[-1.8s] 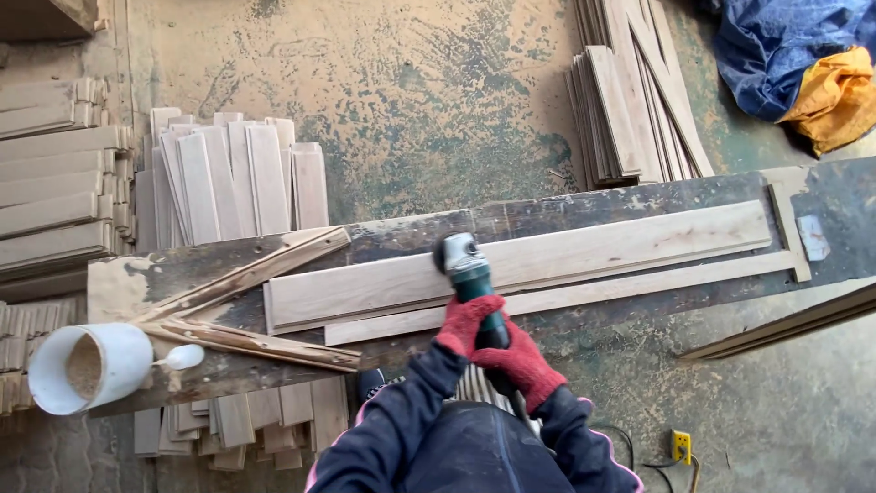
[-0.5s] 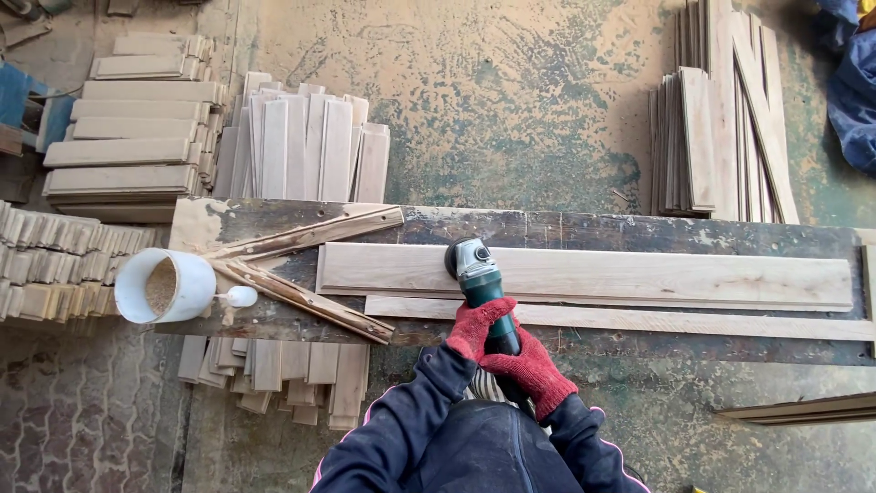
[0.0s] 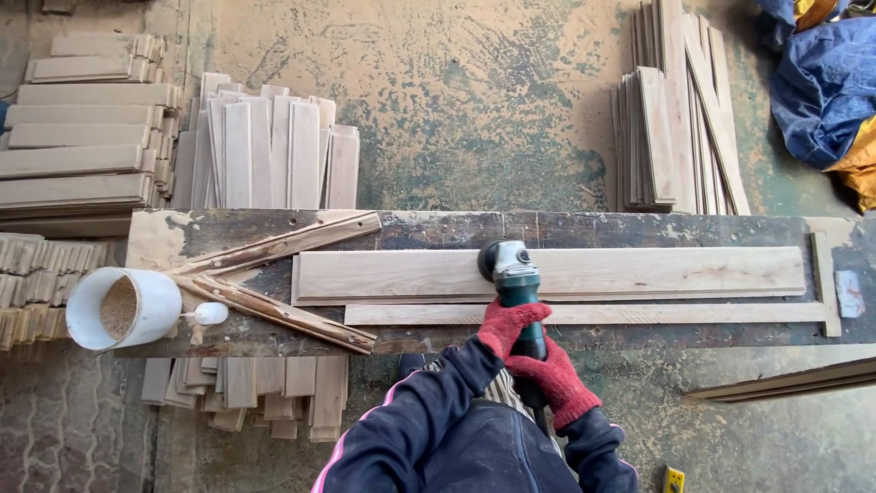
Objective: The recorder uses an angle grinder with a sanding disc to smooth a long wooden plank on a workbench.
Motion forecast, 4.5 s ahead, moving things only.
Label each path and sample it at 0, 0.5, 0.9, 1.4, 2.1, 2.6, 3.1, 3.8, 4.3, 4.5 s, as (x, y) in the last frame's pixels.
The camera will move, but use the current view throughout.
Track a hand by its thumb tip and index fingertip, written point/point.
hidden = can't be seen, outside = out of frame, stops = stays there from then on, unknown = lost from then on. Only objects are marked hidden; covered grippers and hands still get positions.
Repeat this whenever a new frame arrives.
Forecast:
green and silver angle grinder: (517, 292) (553, 287) (606, 293) (433, 286) (576, 288) (558, 302) (599, 307) (534, 305) (609, 293) (559, 287)
left hand: (542, 312)/(533, 304) (579, 308)/(568, 298) (627, 318)/(609, 303) (467, 294)/(451, 291) (599, 311)/(579, 298) (587, 335)/(571, 319) (623, 336)/(603, 321) (561, 322)/(540, 314) (636, 318)/(607, 301) (583, 307)/(561, 296)
right hand: (513, 362)/(518, 350) (548, 356)/(552, 339) (585, 356)/(587, 350) (434, 366)/(452, 341) (560, 356)/(570, 347) (554, 380)/(557, 362) (581, 380)/(583, 366) (532, 379)/(545, 359) (583, 356)/(597, 353) (544, 356)/(555, 347)

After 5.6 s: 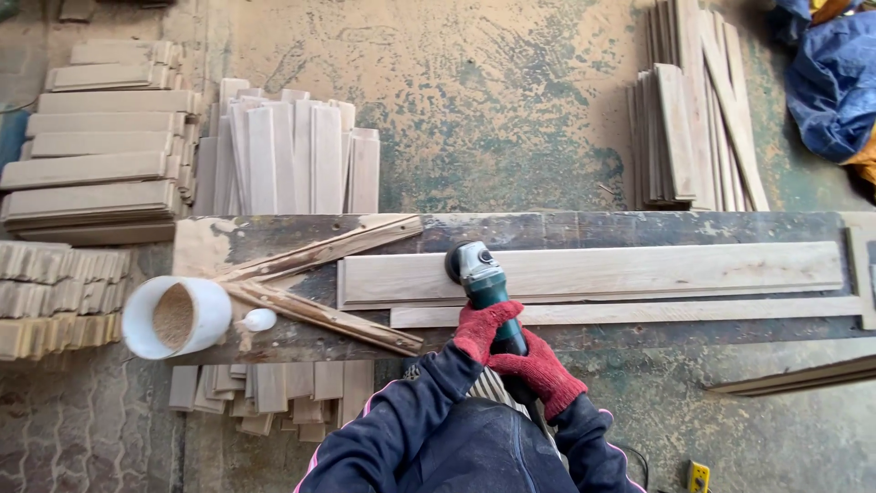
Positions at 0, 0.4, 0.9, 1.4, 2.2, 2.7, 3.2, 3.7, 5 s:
green and silver angle grinder: (487, 292) (610, 292) (549, 291) (394, 292) (607, 291) (544, 282) (379, 289) (467, 302) (433, 315)
left hand: (516, 304)/(499, 298) (637, 316)/(617, 302) (575, 314)/(561, 303) (429, 298)/(417, 296) (627, 314)/(609, 303) (566, 304)/(552, 295) (416, 288)/(405, 286) (492, 320)/(484, 312) (463, 319)/(447, 316)
right hand: (484, 366)/(497, 350) (598, 357)/(598, 349) (544, 361)/(546, 350) (391, 369)/(412, 345) (591, 348)/(587, 346) (538, 346)/(539, 338) (374, 358)/(396, 341) (481, 371)/(484, 356) (439, 386)/(455, 366)

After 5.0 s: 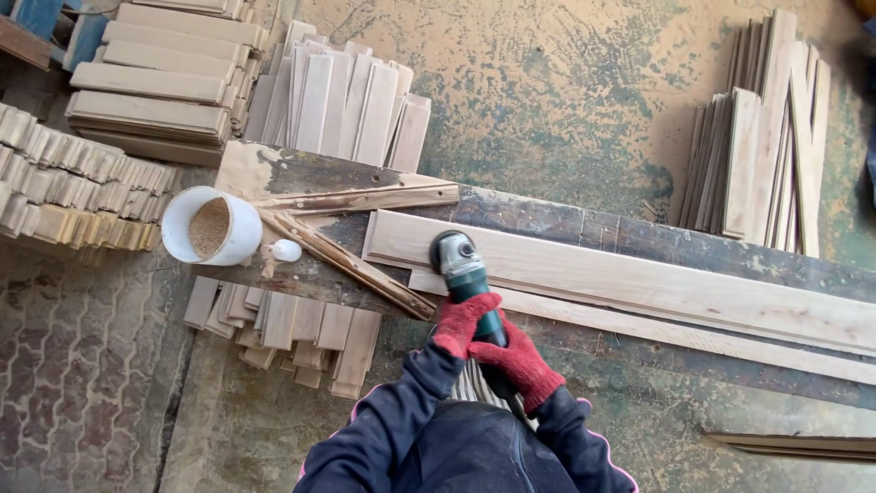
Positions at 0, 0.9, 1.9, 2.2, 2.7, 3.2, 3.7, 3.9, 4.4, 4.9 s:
green and silver angle grinder: (468, 283) (510, 285) (517, 304) (521, 306) (476, 295) (451, 283) (557, 302) (506, 293) (431, 272) (573, 312)
left hand: (497, 295)/(479, 290) (540, 306)/(529, 298) (545, 331)/(538, 321) (548, 332)/(539, 320) (505, 306)/(489, 299) (481, 291)/(464, 290) (577, 330)/(563, 316) (531, 315)/(520, 303) (459, 286)/(453, 282) (589, 333)/(571, 316)
right hand: (462, 351)/(479, 338) (519, 354)/(520, 336) (517, 374)/(522, 356) (518, 375)/(522, 359) (467, 361)/(484, 345) (447, 346)/(464, 330) (545, 367)/(548, 362) (504, 359)/(508, 347) (430, 332)/(442, 319) (532, 367)/(546, 369)

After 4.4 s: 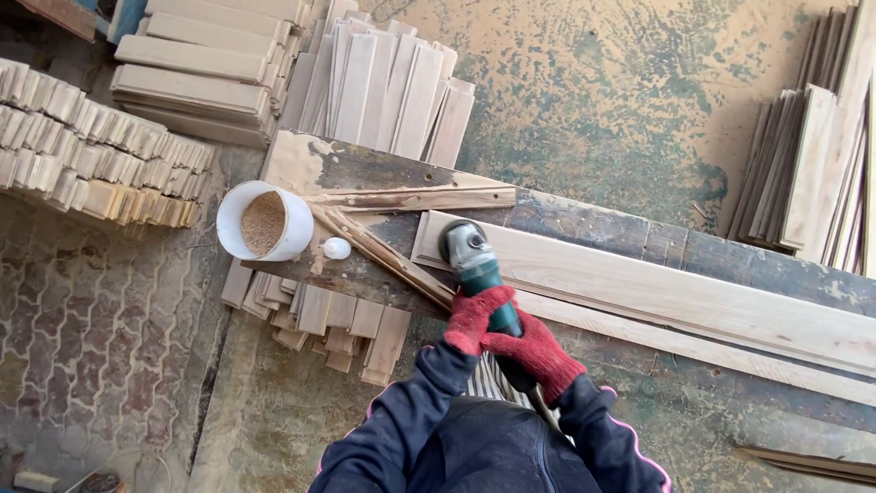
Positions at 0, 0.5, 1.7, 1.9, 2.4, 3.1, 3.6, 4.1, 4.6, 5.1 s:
green and silver angle grinder: (482, 278) (628, 328) (751, 344) (742, 349) (613, 314) (493, 288) (597, 314) (451, 266) (642, 292) (805, 349)
left hand: (510, 294)/(502, 287) (643, 350)/(622, 328) (764, 383)/(735, 351) (769, 385)/(741, 361) (638, 345)/(621, 325) (519, 299)/(500, 292) (622, 344)/(605, 326) (481, 271)/(461, 273) (666, 311)/(640, 299) (842, 382)/(806, 358)
right hand: (483, 343)/(492, 327) (585, 384)/(597, 385) (711, 382)/(713, 384) (707, 397)/(694, 387) (597, 378)/(594, 365) (486, 358)/(502, 340) (583, 378)/(582, 365) (460, 335)/(471, 311) (639, 358)/(641, 341) (777, 401)/(762, 392)

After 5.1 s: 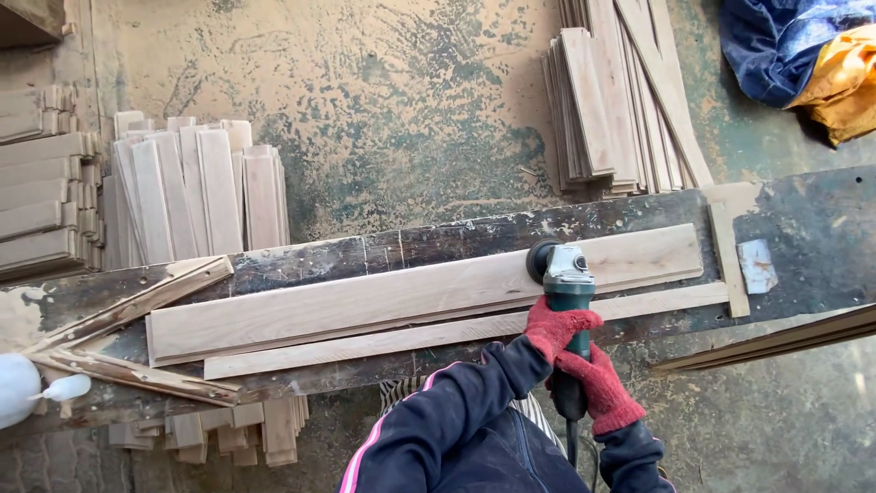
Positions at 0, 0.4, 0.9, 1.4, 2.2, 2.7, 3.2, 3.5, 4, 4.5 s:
green and silver angle grinder: (568, 297) (477, 309) (562, 292) (444, 317) (465, 316) (537, 295) (422, 316) (390, 315) (579, 296) (500, 324)
left hand: (591, 320)/(575, 305) (508, 323)/(498, 315) (586, 313)/(569, 299) (472, 330)/(463, 325) (494, 332)/(483, 321) (561, 317)/(550, 306) (452, 322)/(437, 319) (425, 316)/(409, 315) (592, 312)/(576, 296) (527, 346)/(516, 331)
right hand: (561, 358)/(557, 351) (494, 373)/(492, 351) (556, 355)/(553, 347) (447, 383)/(453, 363) (478, 378)/(479, 363) (534, 356)/(533, 350) (419, 384)/(436, 364) (390, 383)/(411, 361) (547, 347)/(554, 344) (503, 384)/(502, 369)

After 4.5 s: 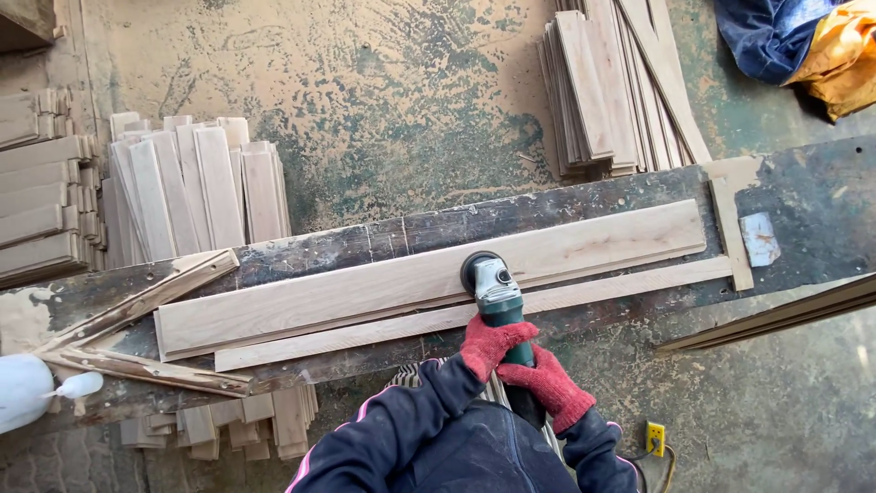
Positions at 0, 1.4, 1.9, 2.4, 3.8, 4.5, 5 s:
green and silver angle grinder: (502, 311) (485, 280) (467, 285) (405, 317) (348, 310) (426, 303) (396, 318)
left hand: (531, 331)/(519, 317) (511, 292)/(493, 283) (492, 296)/(477, 287) (430, 330)/(424, 324) (378, 316)/(374, 312) (431, 323)/(430, 309) (404, 338)/(405, 329)
right hand: (507, 371)/(505, 356) (474, 349)/(484, 330) (470, 351)/(477, 334) (426, 380)/(425, 357) (327, 381)/(349, 356) (437, 368)/(438, 349) (410, 381)/(415, 362)

